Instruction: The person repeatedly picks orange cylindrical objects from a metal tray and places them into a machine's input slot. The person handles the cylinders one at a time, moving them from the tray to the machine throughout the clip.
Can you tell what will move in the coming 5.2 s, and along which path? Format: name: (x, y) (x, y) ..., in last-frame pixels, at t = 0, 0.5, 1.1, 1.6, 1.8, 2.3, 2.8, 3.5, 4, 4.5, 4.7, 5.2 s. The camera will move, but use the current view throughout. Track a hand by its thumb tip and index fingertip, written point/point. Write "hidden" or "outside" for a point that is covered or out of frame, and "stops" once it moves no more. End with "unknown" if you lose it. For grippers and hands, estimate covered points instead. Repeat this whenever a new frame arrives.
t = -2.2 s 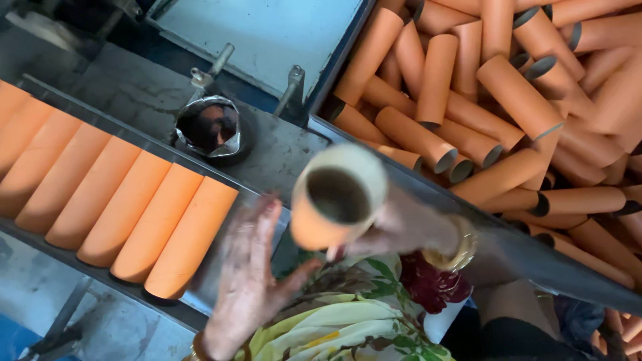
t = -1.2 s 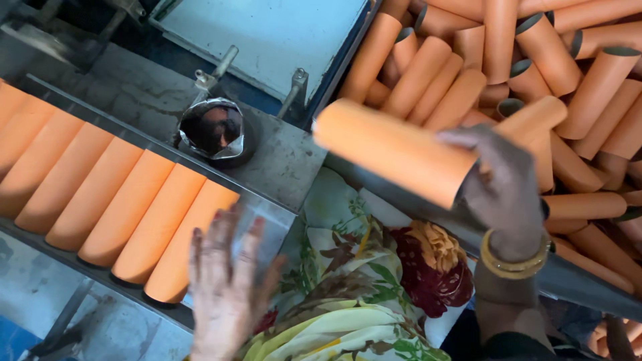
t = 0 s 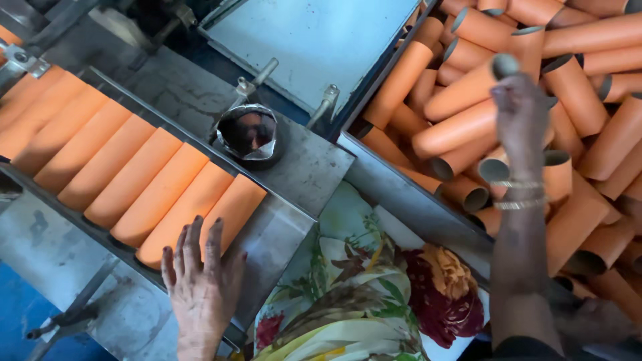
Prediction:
orange cardboard tube: (229, 221) (169, 162) stops
orange cardboard tube: (461, 128) (364, 275) (265, 242) (189, 185) stops
orange cardboard tube: (469, 88) (383, 314) (374, 218) (276, 249) (260, 240) (266, 237) (213, 202) stops
orange cardboard tube: hidden hidden hidden (459, 100) (453, 99) (442, 107) (289, 246) (260, 240) (231, 230) stops
orange cardboard tube: hidden hidden hidden hidden hidden hidden (460, 92) (447, 85) (351, 164) (251, 241) (253, 240) (226, 232)
orange cardboard tube: hidden hidden hidden hidden hidden hidden hidden hidden hidden hidden (419, 106) (351, 226)
left hand: (243, 257)/(216, 221) (332, 292)/(312, 227) (287, 275)/(252, 227) (274, 274)/(248, 224) (260, 265)/(235, 222) (278, 264)/(250, 222) (283, 273)/(263, 227) (259, 268)/(236, 229) (310, 263)/(305, 229) (255, 274)/(224, 229) (254, 270)/(229, 230) (314, 273)/(307, 236)
right hand: (493, 91)/(497, 94) (402, 270)/(399, 261) (386, 229)/(369, 232) (424, 153)/(435, 128) (459, 137)/(482, 100) (452, 150)/(485, 117) (384, 171)/(386, 137) (448, 109)/(469, 72) (380, 209)/(385, 159) (411, 134)/(409, 113) (421, 120)/(419, 108) (429, 221)/(401, 202)

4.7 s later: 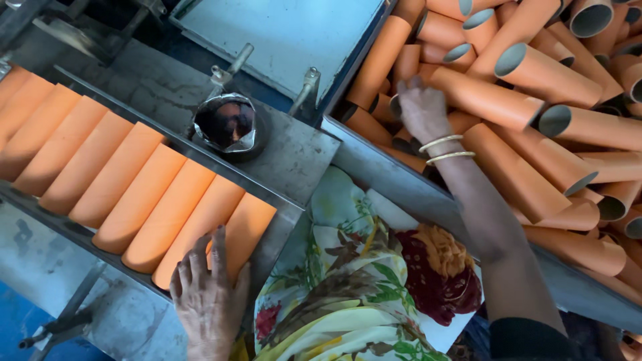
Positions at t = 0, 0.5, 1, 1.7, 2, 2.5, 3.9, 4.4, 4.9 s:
orange cardboard tube: (241, 236) (42, 168) stops
orange cardboard tube: (404, 85) (348, 212) (241, 237) (64, 186) stops
orange cardboard tube: (485, 97) (485, 97) (491, 97) (377, 251) (309, 245) (245, 230) (229, 248) (122, 208) (122, 208)
orange cardboard tube: (516, 172) (516, 172) (516, 172) (516, 172) (516, 172) (513, 162) (268, 261) (262, 253) (247, 252)
left hand: (246, 265)/(215, 227) (305, 265)/(294, 229) (242, 270)/(210, 228) (349, 276)/(332, 234) (297, 278)/(277, 228) (248, 258)/(218, 221) (275, 291)/(230, 233) (273, 279)/(239, 236) (265, 275)/(231, 234)
right hand: (407, 100)/(405, 88) (418, 205)/(388, 188) (520, 103)/(552, 71) (419, 298)/(416, 290) (548, 207)/(572, 174) (571, 187)/(560, 173) (295, 215)/(288, 210) (311, 170)/(310, 156) (423, 137)/(418, 122)

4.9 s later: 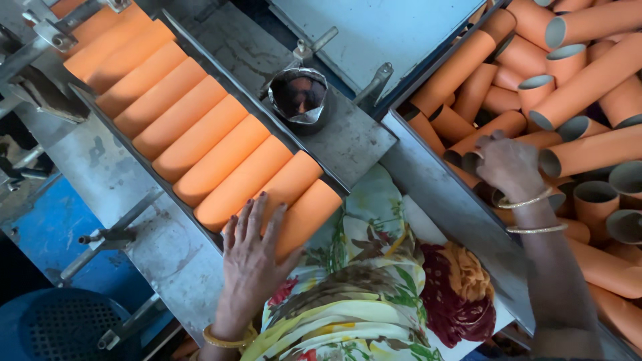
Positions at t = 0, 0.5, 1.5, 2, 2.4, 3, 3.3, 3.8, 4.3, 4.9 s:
orange cardboard tube: (304, 219) (227, 123) stops
orange cardboard tube: (512, 150) (434, 186) (302, 208) (290, 209) (238, 149) stops
orange cardboard tube: (452, 72) (452, 72) (462, 70) (462, 158) (327, 225) (298, 212) (286, 200) (283, 204) (247, 188) (247, 188)
orange cardboard tube: hidden hidden hidden hidden hidden hidden hidden hidden (442, 231) (286, 209)
orange cardboard tube: hidden hidden hidden hidden hidden hidden hidden (517, 120) (505, 280) (462, 214)
left hand: (299, 250)/(280, 203) (340, 252)/(323, 202) (292, 247)/(277, 201) (333, 249)/(312, 203) (318, 261)/(303, 208) (286, 250)/(275, 203) (277, 239)/(263, 199) (301, 239)/(287, 201) (396, 280)/(397, 195) (280, 246)/(262, 197)
right hand: (481, 160)/(479, 144) (507, 198)/(487, 173) (488, 57)/(505, 39) (505, 193)/(507, 202) (430, 142)/(433, 130) (412, 134)/(407, 105) (410, 132)/(410, 111) (547, 120)/(565, 99) (591, 199)/(614, 181) (507, 237)/(513, 216)

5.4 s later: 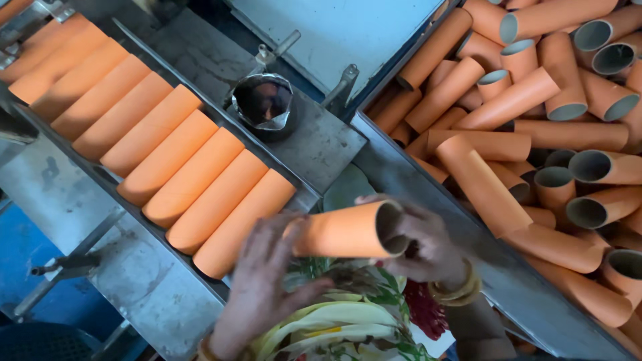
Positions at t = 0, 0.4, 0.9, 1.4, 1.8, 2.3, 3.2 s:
orange cardboard tube: (346, 231) (283, 222) (254, 211) (248, 218) stops
orange cardboard tube: (483, 186) (465, 166) (481, 145) (330, 230) (277, 225) (262, 203) (243, 214)
orange cardboard tube: (480, 144) (480, 144) (480, 144) (480, 144) (480, 144) (464, 142) (298, 227)
orange cardboard tube: (507, 102) (507, 102) (507, 102) (507, 102) (507, 102) (486, 105) (368, 215)
left hand: (320, 279)/(300, 222) (283, 255)/(258, 206) (278, 243)/(254, 198) (322, 267)/(297, 210) (280, 252)/(260, 204) (261, 234)/(238, 194) (295, 257)/(274, 203)
right hand: (377, 264)/(378, 239) (437, 174)/(459, 135) (454, 184)/(494, 140) (443, 179)/(451, 147) (513, 130)/(548, 98) (503, 119)/(512, 107) (398, 227)/(389, 220)

